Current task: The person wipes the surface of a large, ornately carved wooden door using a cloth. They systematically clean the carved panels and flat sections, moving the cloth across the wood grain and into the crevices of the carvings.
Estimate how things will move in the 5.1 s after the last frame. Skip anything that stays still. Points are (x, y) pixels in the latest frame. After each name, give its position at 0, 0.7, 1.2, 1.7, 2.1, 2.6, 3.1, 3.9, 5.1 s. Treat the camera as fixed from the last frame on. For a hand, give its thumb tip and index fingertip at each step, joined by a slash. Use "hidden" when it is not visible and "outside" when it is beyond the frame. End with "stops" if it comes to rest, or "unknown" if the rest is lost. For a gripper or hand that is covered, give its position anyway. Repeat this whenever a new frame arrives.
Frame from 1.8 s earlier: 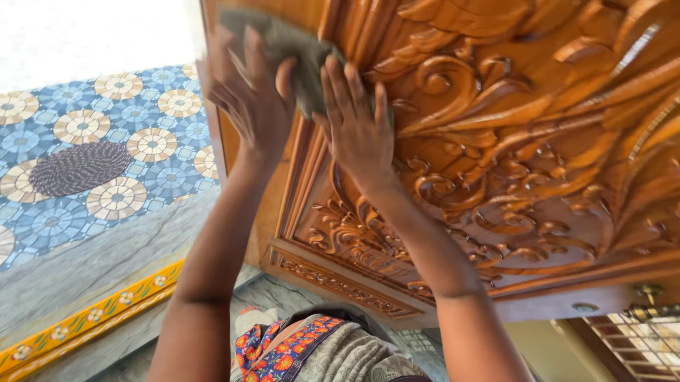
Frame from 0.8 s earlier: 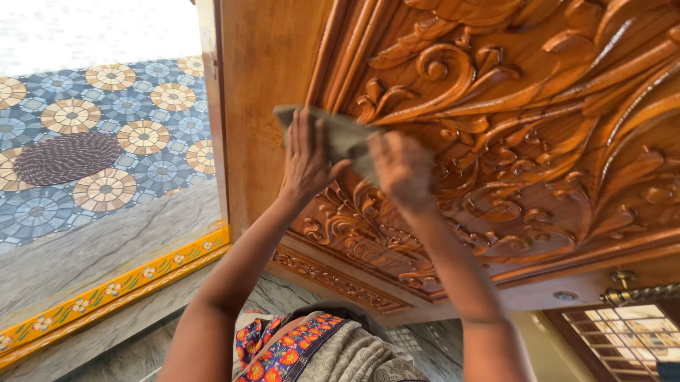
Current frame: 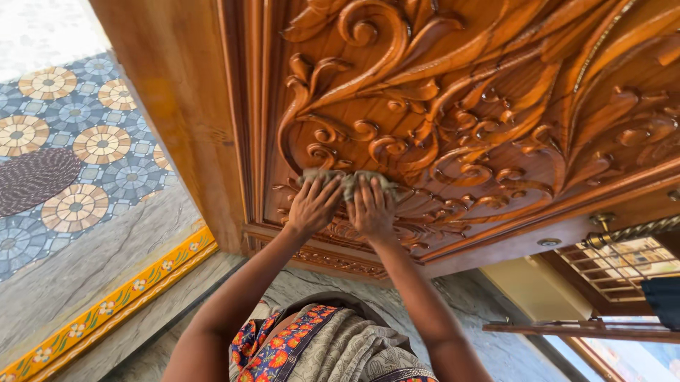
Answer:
olive-grey cleaning cloth: (348, 183) (444, 148) (413, 199) (439, 208) (546, 176) (508, 202) (428, 240) (474, 239) (346, 186)
left hand: (337, 206)/(344, 182) (442, 169)/(452, 131) (394, 229)/(418, 200) (422, 229)/(439, 204) (501, 185)/(555, 156) (463, 226)/(503, 198) (405, 249)/(432, 242) (445, 244)/(477, 242) (335, 207)/(334, 183)
right hand: (348, 201)/(357, 184) (469, 158)/(500, 145) (423, 215)/(429, 199) (463, 216)/(463, 205) (610, 200)/(620, 183) (507, 200)/(552, 197) (435, 245)/(460, 240) (474, 238)/(507, 244) (332, 200)/(342, 176)

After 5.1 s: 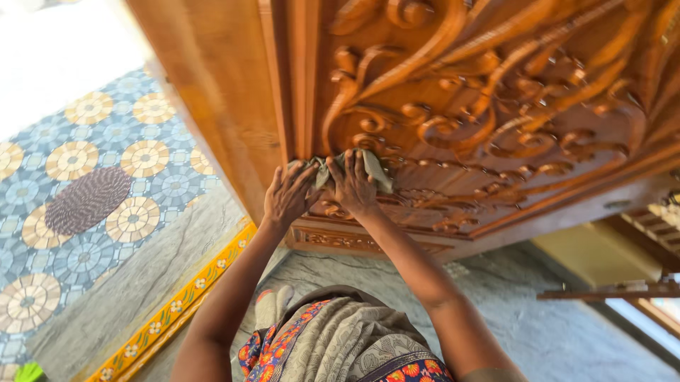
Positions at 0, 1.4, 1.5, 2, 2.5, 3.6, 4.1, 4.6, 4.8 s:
olive-grey cleaning cloth: (331, 168) (246, 200) (257, 205) (242, 157) (267, 172) (311, 222) (385, 232) (384, 237) (353, 236)
left hand: (319, 191)/(313, 167) (255, 222)/(237, 196) (266, 236)/(252, 207) (256, 183)/(233, 157) (268, 195)/(262, 176) (304, 248)/(304, 224) (395, 256)/(377, 230) (412, 246)/(378, 229) (380, 243)/(350, 225)
right hand: (325, 184)/(330, 158) (269, 202)/(247, 193) (282, 209)/(261, 200) (264, 166)/(242, 154) (277, 188)/(269, 171) (336, 235)/(328, 220) (412, 243)/(399, 229) (407, 253)/(390, 237) (377, 249)/(361, 235)

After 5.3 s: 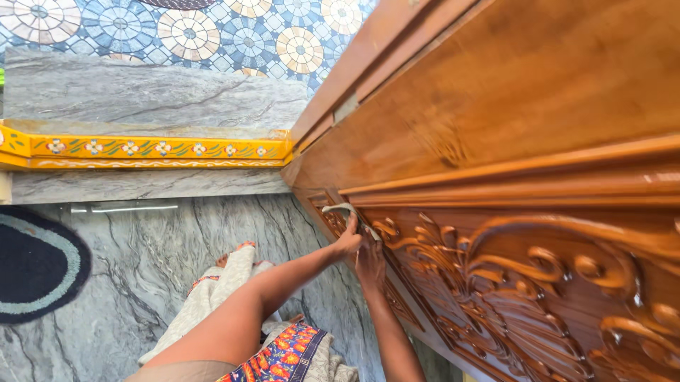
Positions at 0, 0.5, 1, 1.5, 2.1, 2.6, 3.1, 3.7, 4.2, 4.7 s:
olive-grey cleaning cloth: (354, 216) (337, 184) (346, 139) (562, 21) (355, 139) (335, 157) (478, 91) (441, 158) (401, 212) (541, 242)
left hand: (367, 242)/(355, 206) (351, 192)/(336, 172) (343, 136)/(336, 119) (490, 47)/outside (346, 152)/(354, 133) (322, 173)/(332, 153) (444, 119)/(458, 90) (408, 162)/(430, 153) (384, 204)/(407, 202) (500, 239)/(538, 240)
right hand: (359, 247)/(362, 226) (347, 216)/(348, 196) (353, 163)/(367, 145) (560, 85)/(635, 50) (346, 156)/(372, 143) (328, 173)/(345, 158) (494, 123)/(522, 93) (437, 174)/(458, 166) (389, 220)/(412, 227) (522, 239)/(568, 261)

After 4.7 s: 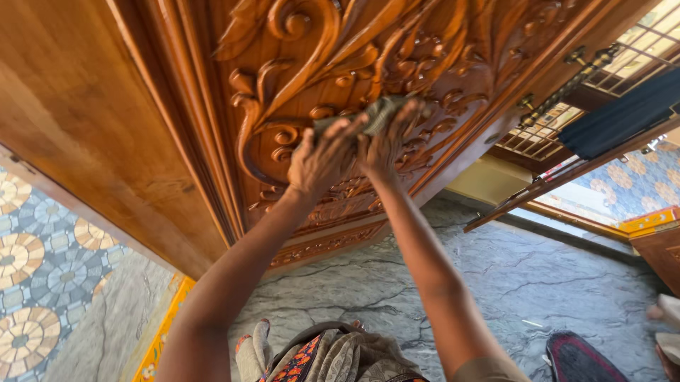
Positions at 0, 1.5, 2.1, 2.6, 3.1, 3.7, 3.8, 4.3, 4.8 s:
olive-grey cleaning cloth: (370, 117) (527, 33) (431, 165) (486, 120) (441, 164) (400, 172) (389, 170) (298, 185) (372, 150)
left hand: (355, 149)/(364, 122) (498, 83)/(508, 50) (411, 202)/(421, 176) (464, 150)/(478, 128) (422, 181)/(447, 165) (377, 195)/(390, 174) (371, 194)/(377, 172) (298, 214)/(265, 195) (372, 174)/(345, 154)
right hand: (365, 128)/(395, 102) (535, 40)/(564, 11) (436, 170)/(445, 156) (499, 122)/(533, 108) (443, 166)/(467, 158) (384, 185)/(406, 167) (376, 185)/(396, 165) (298, 213)/(304, 179) (374, 159)/(393, 133)

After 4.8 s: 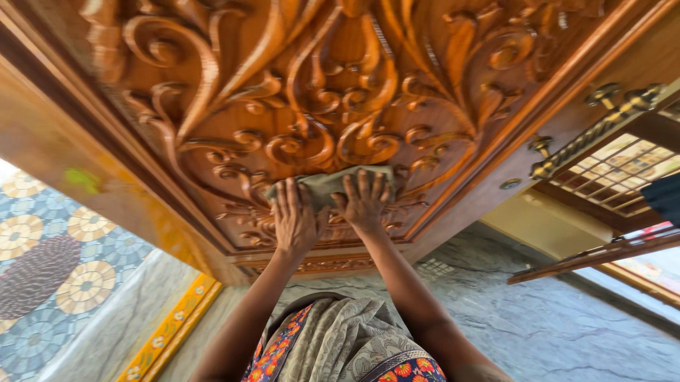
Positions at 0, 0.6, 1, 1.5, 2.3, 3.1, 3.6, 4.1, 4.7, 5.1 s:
olive-grey cleaning cloth: (327, 186) (405, 177) (412, 180) (385, 214) (400, 222) (384, 212) (468, 103) (450, 144) (404, 204) (441, 142)
left hand: (324, 208)/(300, 184) (395, 193)/(392, 165) (360, 194)/(368, 171) (344, 182)/(346, 186) (360, 232)/(335, 184) (336, 210)/(339, 196) (419, 103)/(396, 69) (444, 161)/(454, 129) (394, 215)/(410, 196) (399, 148)/(403, 120)
right hand: (332, 194)/(346, 174) (424, 194)/(442, 177) (462, 192)/(476, 171) (451, 185)/(437, 186) (452, 204)/(437, 203) (448, 216)/(465, 196) (534, 99)/(555, 82) (456, 154)/(499, 130) (405, 214)/(429, 199) (434, 147)/(468, 131)

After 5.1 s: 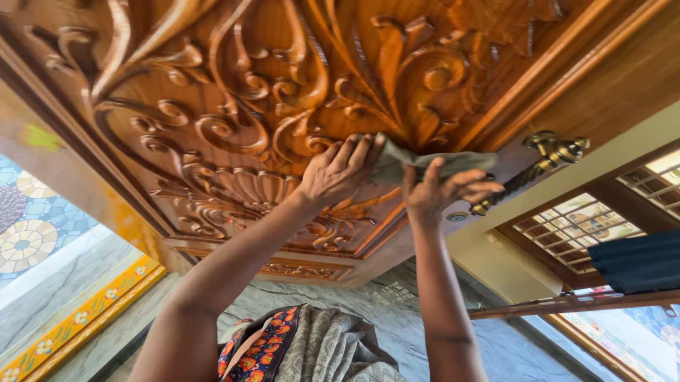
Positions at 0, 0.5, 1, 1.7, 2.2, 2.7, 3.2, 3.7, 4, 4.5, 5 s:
olive-grey cleaning cloth: (414, 164) (270, 121) (45, 87) (119, 191) (137, 201) (147, 82) (238, 216) (268, 179) (289, 106) (317, 228) (365, 169)
left hand: (374, 165)/(380, 138) (239, 141)/(221, 105) outside (117, 197)/(76, 177) (139, 216)/(91, 197) (138, 126)/(109, 86) (216, 238)/(224, 219) (244, 209)/(246, 184) (264, 156)/(266, 123) (291, 252)/(298, 231) (344, 198)/(343, 165)
right hand: (408, 168)/(441, 158) (293, 128)/(334, 92) (80, 106)/(34, 65) (131, 218)/(111, 195) (176, 217)/(143, 201) (174, 111)/(169, 76) (241, 229)/(247, 217) (276, 192)/(285, 175) (309, 143)/(310, 117) (323, 242)/(318, 234) (374, 186)/(392, 166)

